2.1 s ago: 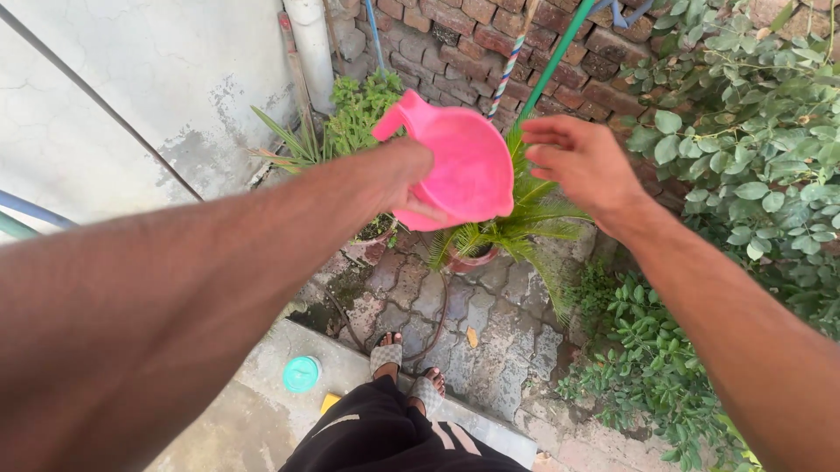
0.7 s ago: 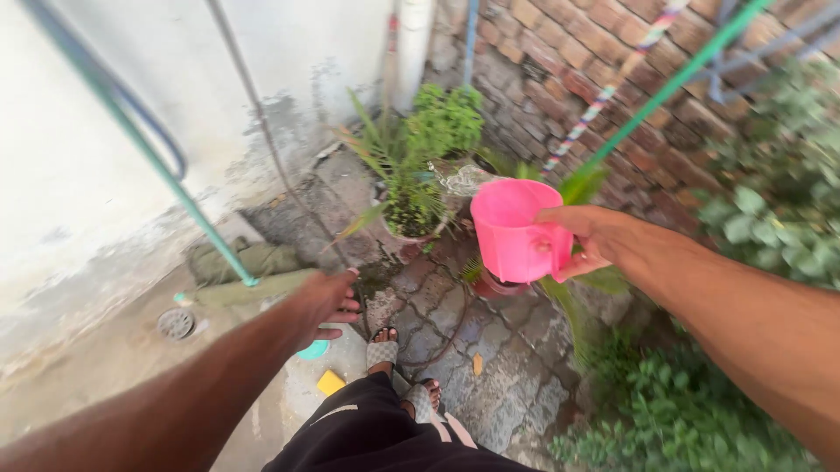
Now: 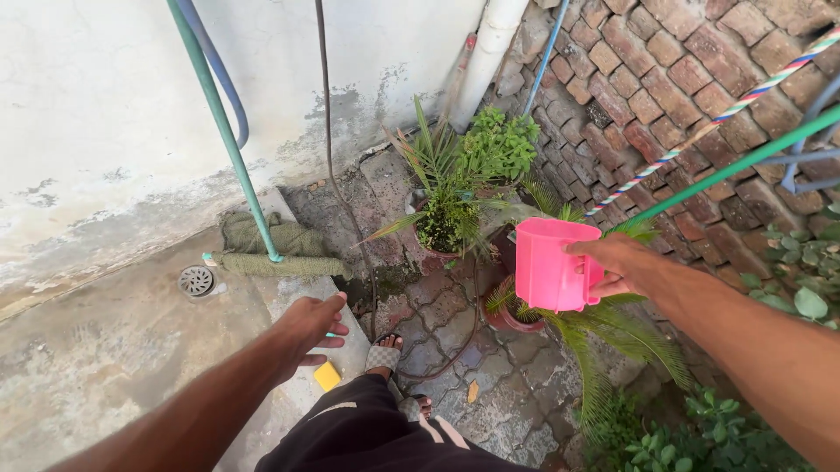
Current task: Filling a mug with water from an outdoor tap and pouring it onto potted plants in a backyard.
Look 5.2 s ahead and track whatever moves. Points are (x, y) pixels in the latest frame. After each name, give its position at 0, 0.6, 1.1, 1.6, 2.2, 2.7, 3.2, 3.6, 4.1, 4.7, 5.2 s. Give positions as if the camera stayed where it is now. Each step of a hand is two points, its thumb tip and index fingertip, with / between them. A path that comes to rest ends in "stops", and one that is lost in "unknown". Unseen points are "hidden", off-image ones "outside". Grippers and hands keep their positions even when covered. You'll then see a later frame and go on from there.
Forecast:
pink plastic mug: (556, 265) (554, 279) (529, 308) (513, 266) (504, 246) (565, 141) (545, 168) (495, 176) (510, 120) (518, 180) (536, 95)
left hand: (342, 295)/(342, 322) (345, 319)/(345, 344) (326, 326)/(332, 348) (287, 279)/(296, 304) (282, 268)/(294, 294) (259, 261)/(272, 288) (263, 261)/(277, 288) (257, 269)/(272, 295) (250, 276)/(266, 302) (263, 272)/(278, 299) (242, 285)/(259, 311)
right hand: (566, 249)/(577, 262) (568, 281)/(576, 293) (540, 302)/(546, 314) (527, 251)/(542, 269) (525, 226)/(527, 240) (588, 106)/(589, 117) (568, 153)/(568, 153) (508, 147)/(507, 152) (523, 87)/(529, 91) (530, 148)/(535, 151) (526, 54)/(542, 61)

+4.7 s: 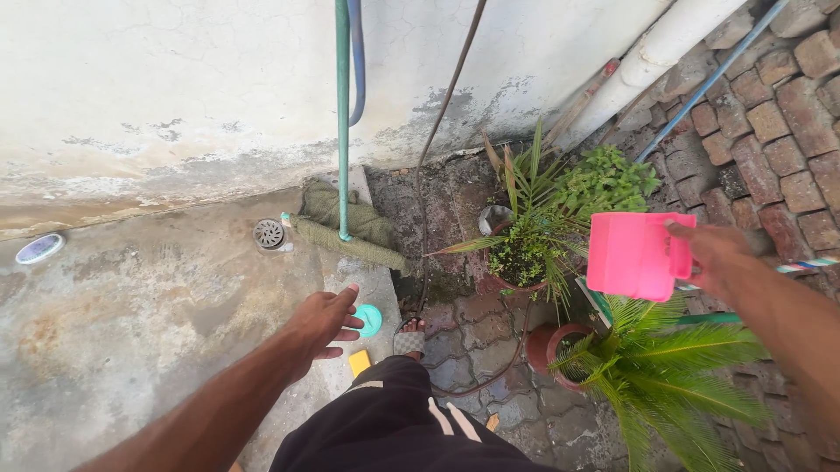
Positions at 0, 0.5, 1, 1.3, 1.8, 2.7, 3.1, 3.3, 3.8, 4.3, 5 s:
pink plastic mug: (637, 256) (693, 168) (671, 234) (592, 397) (640, 409) (416, 407) (174, 326) (4, 321) outside outside outside
left hand: (353, 288)/(356, 314) (330, 295)/(336, 321) (351, 303)/(355, 327) (366, 345)/(367, 366) (334, 436)/(337, 453) outside outside outside outside outside outside
right hand: (667, 228)/(669, 231) (700, 120)/(715, 131) (706, 217)/(709, 230) (629, 385)/(627, 387) (651, 361)/(658, 378) (421, 383)/(436, 390) (187, 330)/(210, 325) (28, 316)/(50, 313) outside outside outside

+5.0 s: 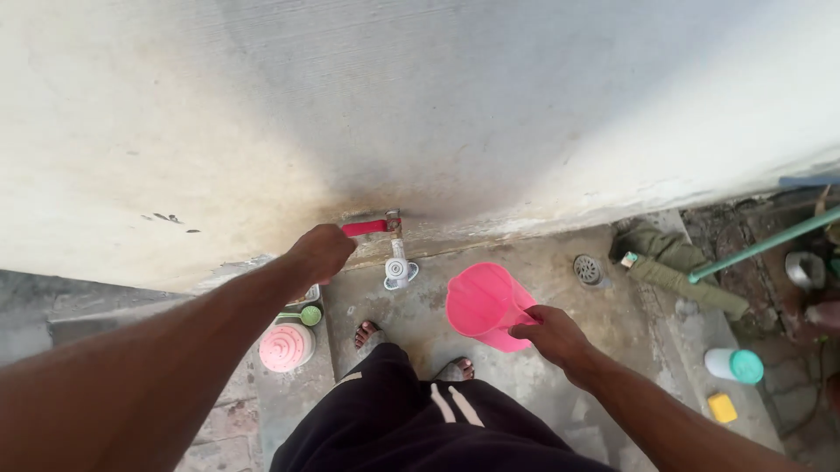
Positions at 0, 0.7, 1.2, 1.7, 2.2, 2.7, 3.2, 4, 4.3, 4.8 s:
pink plastic mug: (490, 305) (437, 313) (418, 297) (425, 291) (424, 288) (418, 290) (418, 291) (411, 287) stops
red tap lever handle: (365, 228) (375, 223) (383, 223) (401, 235) (389, 246) stops
left hand: (353, 252)/(346, 260) (346, 235)/(352, 230) (354, 240)/(354, 230) (386, 270)/(388, 272) (366, 268)/(362, 269) (341, 248)/(335, 249) (336, 248)/(328, 248) (344, 241)/(335, 239) (340, 237)/(331, 238) (333, 241)/(324, 240)
right hand: (512, 333)/(514, 326) (435, 342)/(443, 344) (412, 330)/(414, 331) (409, 327)/(411, 325) (408, 319)/(411, 316) (405, 319)/(408, 318) (405, 324)/(410, 321) (398, 322)/(406, 320) stops

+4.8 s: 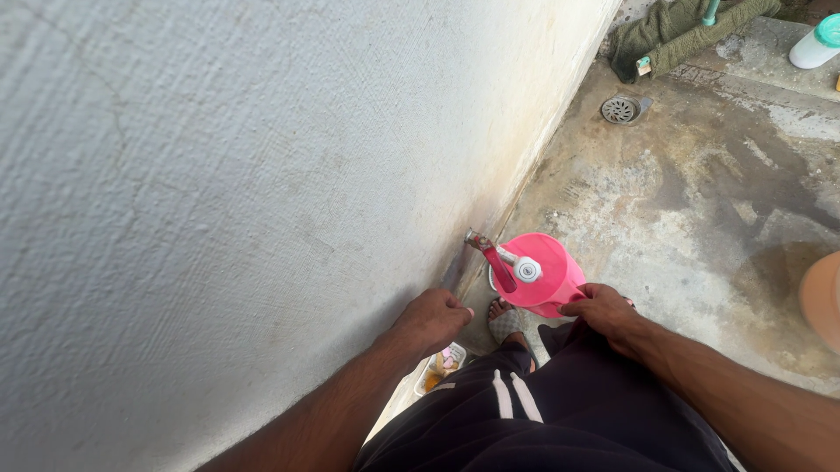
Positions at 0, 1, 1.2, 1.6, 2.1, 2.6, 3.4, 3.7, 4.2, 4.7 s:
pink plastic mug: (539, 274) (539, 274) (537, 275) (536, 274) (538, 273) (536, 274) (531, 258) (528, 259) (538, 260) (538, 258)
red tap lever handle: (500, 270) (500, 270) (500, 270) (500, 270) (500, 270) (500, 270) (500, 270) (491, 259) (492, 256) (493, 248)
left hand: (472, 314)/(461, 320) (473, 312)/(461, 318) (475, 310)/(463, 314) (474, 312)/(463, 316) (474, 310)/(463, 316) (472, 310)/(461, 316) (495, 289)/(476, 282) (506, 283)/(489, 271) (521, 281)/(482, 263) (519, 281)/(479, 246)
right hand: (560, 309)/(563, 302) (559, 305)/(560, 303) (560, 306)/(559, 303) (559, 305)/(557, 300) (559, 305)/(556, 301) (557, 304)/(555, 300) (547, 293)/(550, 289) (540, 272)/(547, 283) (558, 278)/(559, 283) (560, 277)/(562, 278)

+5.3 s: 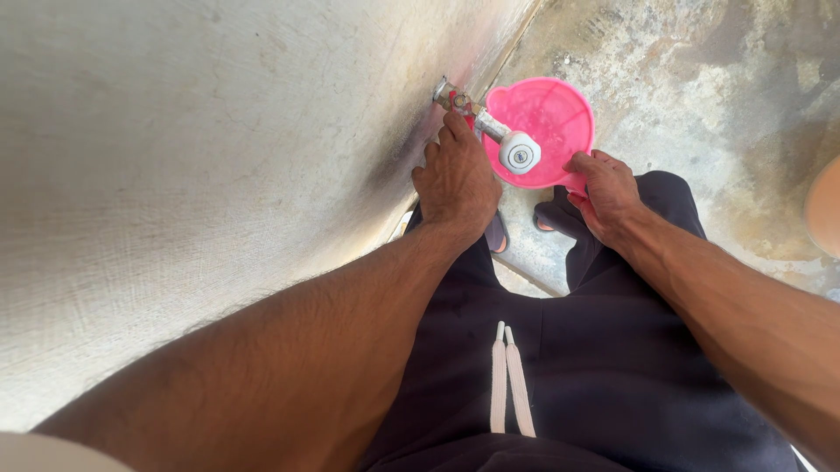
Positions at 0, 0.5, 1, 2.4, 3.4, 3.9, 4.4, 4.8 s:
pink plastic mug: (539, 132) (540, 136) (561, 151) outside hidden hidden hidden hidden
left hand: (484, 171)/(452, 121) (484, 176)/(445, 113) (441, 164)/(440, 105) outside unknown
right hand: (566, 163)/(571, 163) (570, 164)/(573, 163) (591, 181)/(595, 182) outside unknown

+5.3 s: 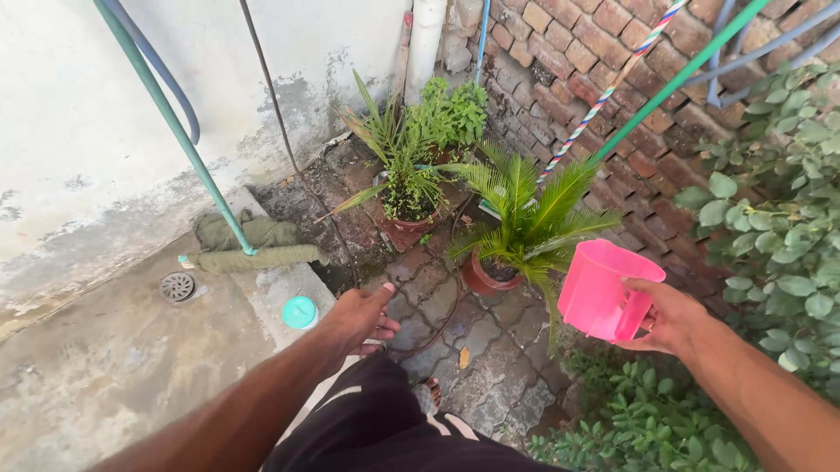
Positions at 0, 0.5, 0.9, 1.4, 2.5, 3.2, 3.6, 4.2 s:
pink plastic mug: (609, 292) (609, 293) (610, 282) (532, 238) (509, 176) (489, 270) (522, 146) (562, 135)
left hand: (389, 285)/(387, 310) (379, 259)/(379, 285) (362, 269)/(364, 297) (329, 273)/(334, 301) (306, 276)/(316, 304) (306, 274)/(316, 301) (289, 271)/(300, 298) (306, 261)/(313, 289)
right hand: (626, 283)/(628, 283) (631, 273)/(629, 279) (634, 277)/(634, 283) (553, 228)/(553, 237) (498, 136)/(522, 148) (500, 242)/(502, 246) (535, 109)/(540, 114) (583, 111)/(595, 117)

